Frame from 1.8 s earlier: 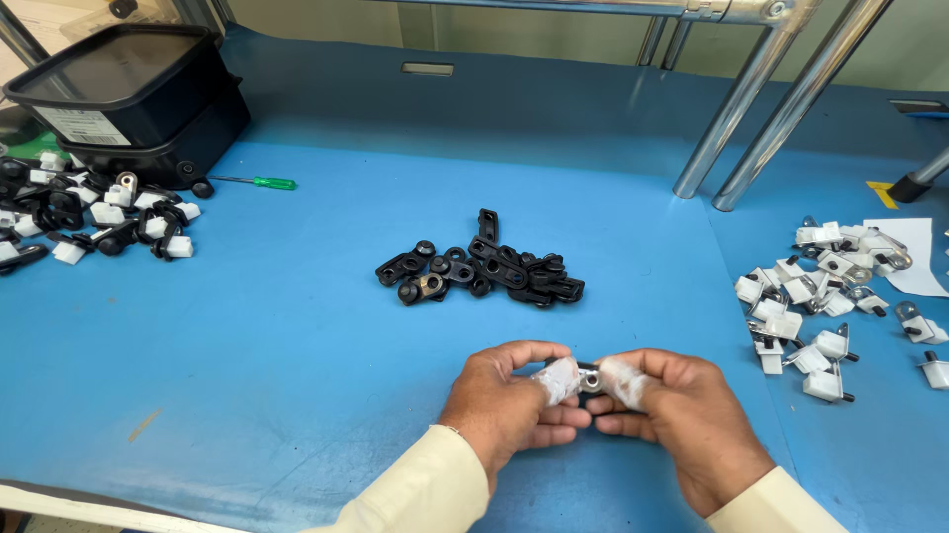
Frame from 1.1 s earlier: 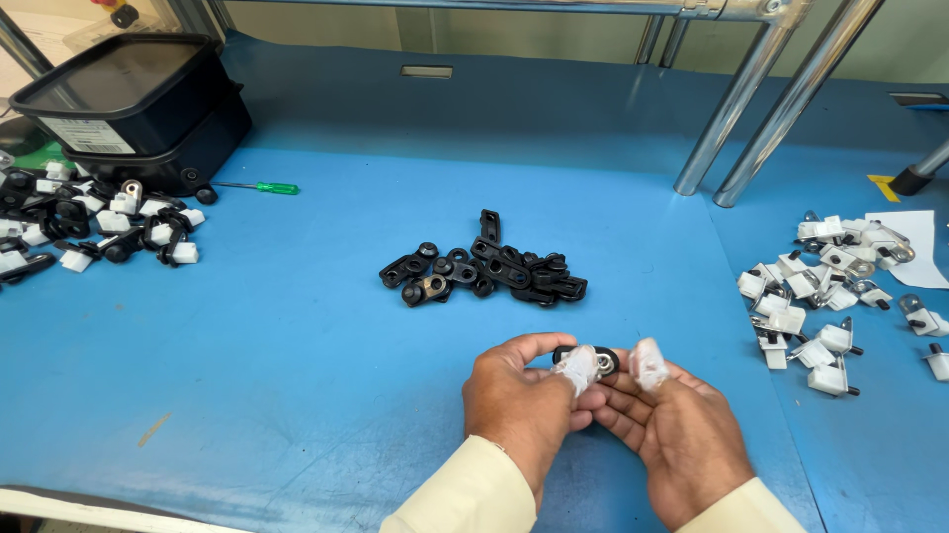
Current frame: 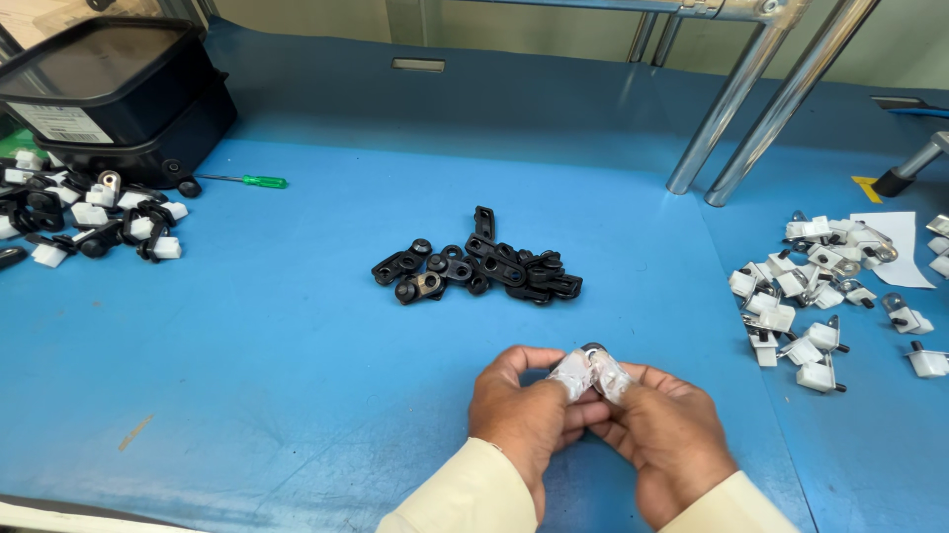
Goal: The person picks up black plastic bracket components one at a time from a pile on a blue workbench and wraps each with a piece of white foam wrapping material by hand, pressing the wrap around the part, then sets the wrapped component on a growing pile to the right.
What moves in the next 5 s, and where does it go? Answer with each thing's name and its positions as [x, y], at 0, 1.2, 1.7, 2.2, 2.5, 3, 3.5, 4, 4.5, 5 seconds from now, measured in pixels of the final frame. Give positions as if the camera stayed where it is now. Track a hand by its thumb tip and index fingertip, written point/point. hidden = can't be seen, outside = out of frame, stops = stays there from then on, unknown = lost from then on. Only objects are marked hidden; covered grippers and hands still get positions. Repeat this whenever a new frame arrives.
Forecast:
assembled black bracket with white block: [587, 366] [541, 361] [61, 251] outside outside hidden hidden hidden hidden hidden
black plastic bracket: [483, 222] [483, 222] [483, 222] [483, 222] [496, 219] [518, 278] [573, 380] [564, 415] [558, 420] [591, 413]
white block with metal tab: [764, 349] [764, 349] [764, 349] [764, 349] [764, 349] [764, 349] [781, 352] [666, 349] [649, 346] [614, 399]
left hand: [578, 364]/[572, 363] [537, 366]/[539, 353] [171, 251]/[152, 229] [93, 236]/[69, 208] [375, 275]/[377, 252] [527, 306]/[528, 277] [567, 404]/[573, 382] [560, 403]/[555, 388] [551, 409]/[548, 393] [578, 401]/[572, 411]
right hand: [605, 375]/[589, 373] [582, 368]/[580, 344] [532, 406]/[522, 377] [612, 337]/[595, 312] [513, 215]/[529, 197] [568, 308]/[552, 277] [799, 373]/[803, 336] [685, 366]/[672, 324] [666, 361]/[670, 327] [627, 415]/[633, 377]

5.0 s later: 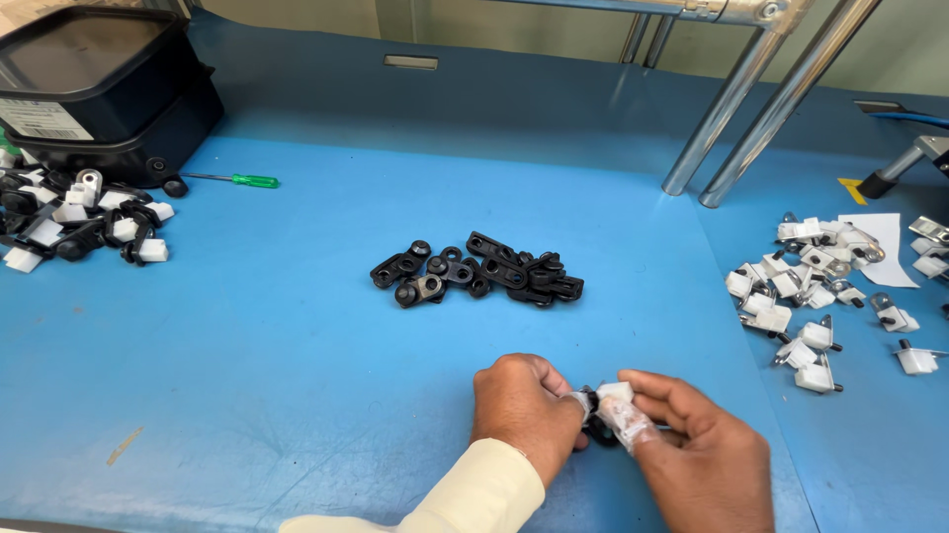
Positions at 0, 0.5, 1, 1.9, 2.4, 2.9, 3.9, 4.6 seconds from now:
black plastic bracket: [595, 416] [587, 408] [584, 411] [585, 414] [586, 410] [584, 411] [574, 418] [562, 401]
white block with metal tab: [614, 400] [601, 408] [593, 403] [597, 396] [593, 398] [598, 394] [580, 400] [577, 394]
left hand: [576, 402]/[571, 412] [570, 403]/[567, 402] [562, 403]/[565, 397] [571, 420]/[558, 405] [571, 412]/[557, 414] [582, 418]/[577, 417] [551, 412]/[548, 399] [558, 432]/[548, 411]
right hand: [624, 415]/[629, 377] [603, 422]/[611, 374] [599, 416]/[597, 378] [605, 396]/[594, 381] [595, 406]/[595, 387] [610, 385]/[594, 391] [587, 406]/[580, 390] [584, 380]/[577, 395]

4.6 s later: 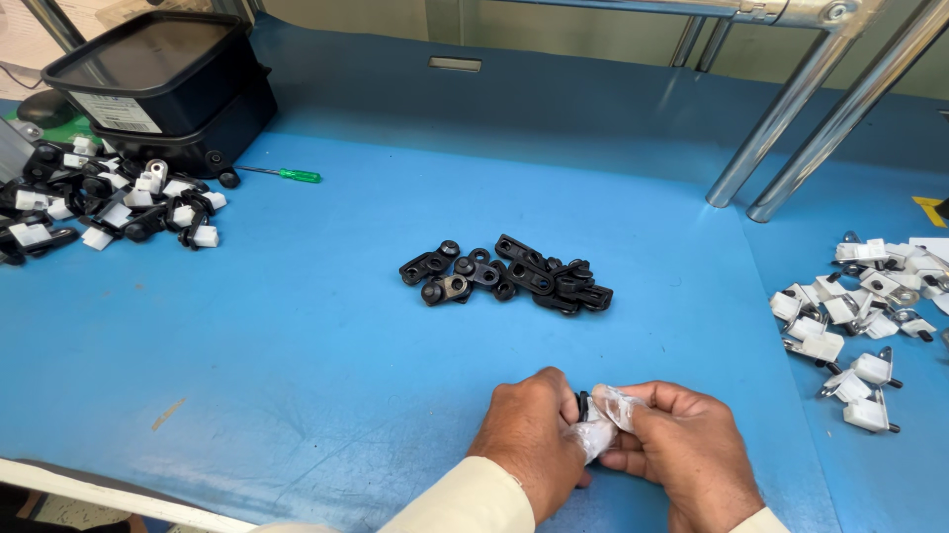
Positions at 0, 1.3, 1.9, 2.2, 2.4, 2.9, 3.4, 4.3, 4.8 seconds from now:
black plastic bracket: [584, 413] [593, 417] [583, 397] [588, 402] [597, 397] [596, 405] [603, 411] [620, 385] [617, 380]
white block with metal tab: [601, 407] [601, 411] [577, 387] [594, 398] [597, 391] [596, 403] [596, 406] [608, 386] [606, 383]
left hand: [579, 444]/[570, 421] [578, 444]/[590, 393] [569, 415]/[567, 373] [576, 431]/[584, 381] [584, 420]/[584, 375] [591, 431]/[584, 371] [587, 411]/[599, 381] [588, 389]/[589, 372] [595, 383]/[586, 366]
right hand: [611, 393]/[603, 408] [626, 423]/[606, 425] [638, 436]/[619, 418] [618, 419]/[601, 420] [635, 412]/[608, 418] [640, 421]/[619, 419] [645, 409]/[624, 414] [648, 399]/[626, 398] [641, 406]/[626, 394]

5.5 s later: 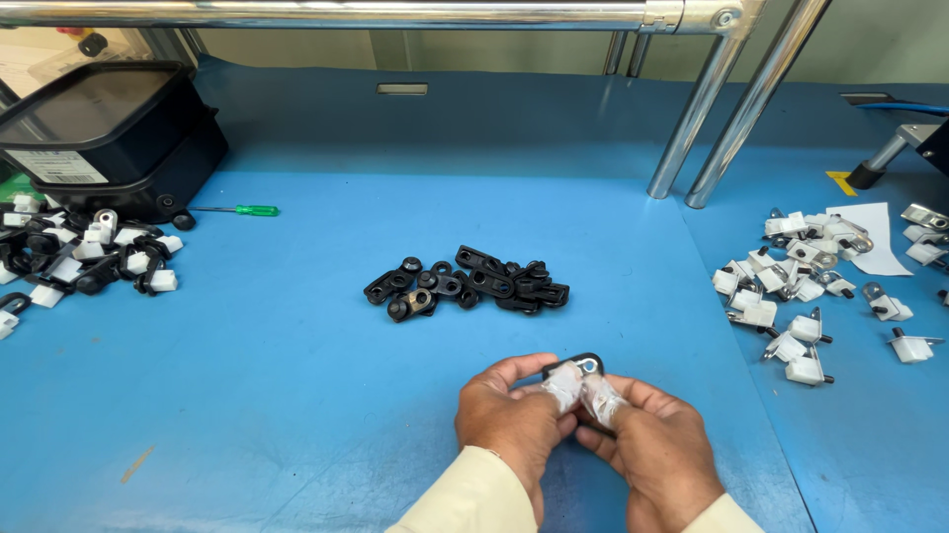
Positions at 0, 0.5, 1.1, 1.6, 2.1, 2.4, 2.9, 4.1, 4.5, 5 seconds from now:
black plastic bracket: [575, 367] [584, 372] [547, 381] [76, 262] [27, 290] outside outside hidden hidden hidden
white block with metal tab: [571, 373] [574, 375] [549, 369] [69, 246] [25, 290] outside outside hidden hidden hidden
black plastic bracket: [477, 261] [477, 261] [477, 261] [477, 261] [477, 261] [480, 260] [480, 298] [568, 432] [566, 432] [573, 423]
white block with metal tab: [910, 348] [910, 348] [910, 348] [910, 348] [910, 348] hidden hidden [708, 399] [691, 383] [669, 376]
left hand: [557, 384]/[558, 360] [568, 378]/[558, 371] [540, 394]/[543, 357] [121, 290]/[102, 266] [80, 296]/[81, 268] [394, 309]/[398, 291] [492, 309]/[496, 281] [562, 424]/[561, 418] stops
right hand: [600, 395]/[583, 388] [610, 370]/[595, 380] [585, 378]/[567, 374] [557, 410]/[557, 402] [622, 371]/[614, 353] [524, 243]/[526, 222] [533, 298]/[526, 280] [721, 432]/[724, 387] [711, 420]/[708, 353] [680, 396]/[675, 355]

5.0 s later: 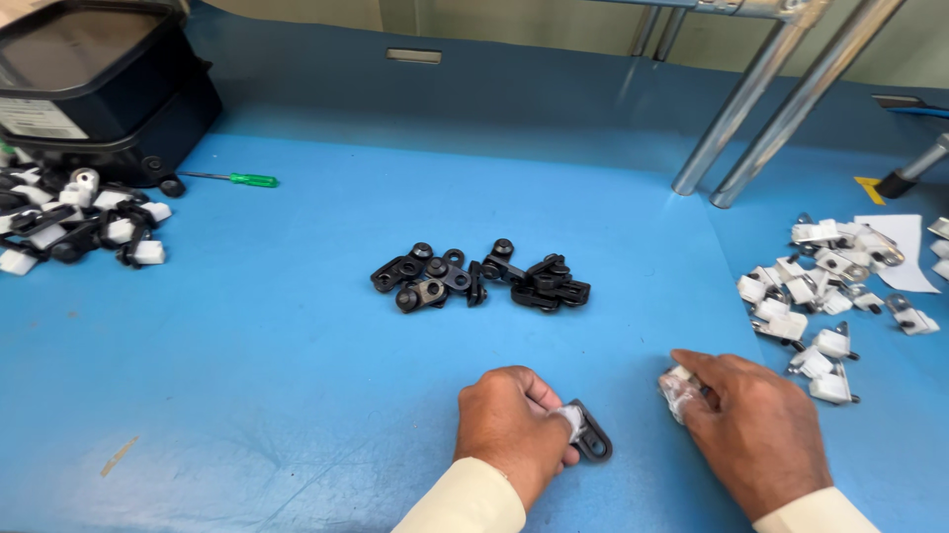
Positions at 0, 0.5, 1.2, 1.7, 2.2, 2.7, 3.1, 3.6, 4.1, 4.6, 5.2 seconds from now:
black plastic bracket: [589, 431] [637, 432] [634, 442] [623, 438] [626, 440] [622, 436] [627, 430] [631, 438] [612, 419] [593, 402] [588, 406]
white block with metal tab: [679, 379] [651, 417] [644, 417] [625, 429] [629, 422] [632, 417] [625, 416] [632, 415] [626, 413] [603, 391] [599, 398]
left hand: [567, 420]/[562, 418] [603, 413]/[596, 419] [608, 420]/[594, 434] [604, 426]/[595, 419] [597, 427]/[601, 411] [602, 437]/[589, 406] [603, 439]/[584, 441] [594, 443]/[586, 422] [609, 440]/[593, 424] [583, 429]/[586, 369] [589, 437]/[588, 381]
right hand: [684, 398]/[682, 356] [666, 439]/[666, 400] [658, 448]/[657, 403] [656, 463]/[632, 412] [629, 430]/[637, 409] [648, 422]/[630, 400] [634, 416]/[623, 399] [631, 410]/[619, 394] [630, 393]/[616, 400] [621, 399]/[604, 407] [619, 395]/[598, 410]

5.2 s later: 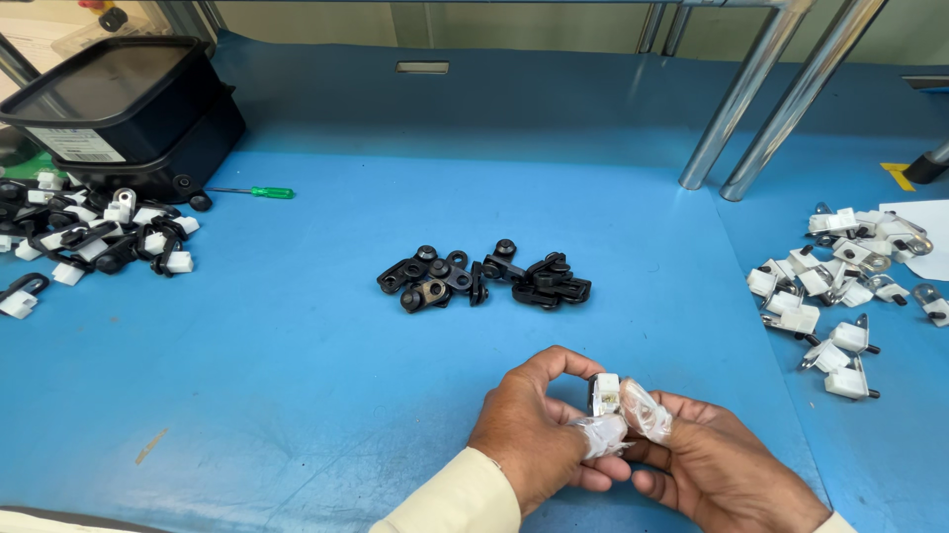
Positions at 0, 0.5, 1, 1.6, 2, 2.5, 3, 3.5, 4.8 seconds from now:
black plastic bracket: [593, 403] [583, 397] [590, 393] [605, 402] [608, 402] [608, 398] [610, 394] [606, 398] [625, 402]
white block with metal tab: [605, 395] [594, 391] [600, 386] [602, 390] [605, 389] [607, 386] [609, 382] [610, 395] [624, 407]
left hand: [600, 436]/[600, 380] [587, 426]/[593, 375] [586, 430]/[589, 373] [597, 429]/[600, 374] [603, 425]/[608, 379] [602, 421]/[605, 372] [614, 405]/[608, 371] [620, 415]/[616, 382] [618, 414]/[614, 393]
right hand: [635, 395]/[613, 411] [642, 422]/[609, 399] [638, 398]/[610, 419] [658, 408]/[620, 418] [656, 404]/[618, 416] [654, 410]/[612, 414] [661, 406]/[616, 412] [654, 431]/[631, 436] [673, 422]/[656, 415]

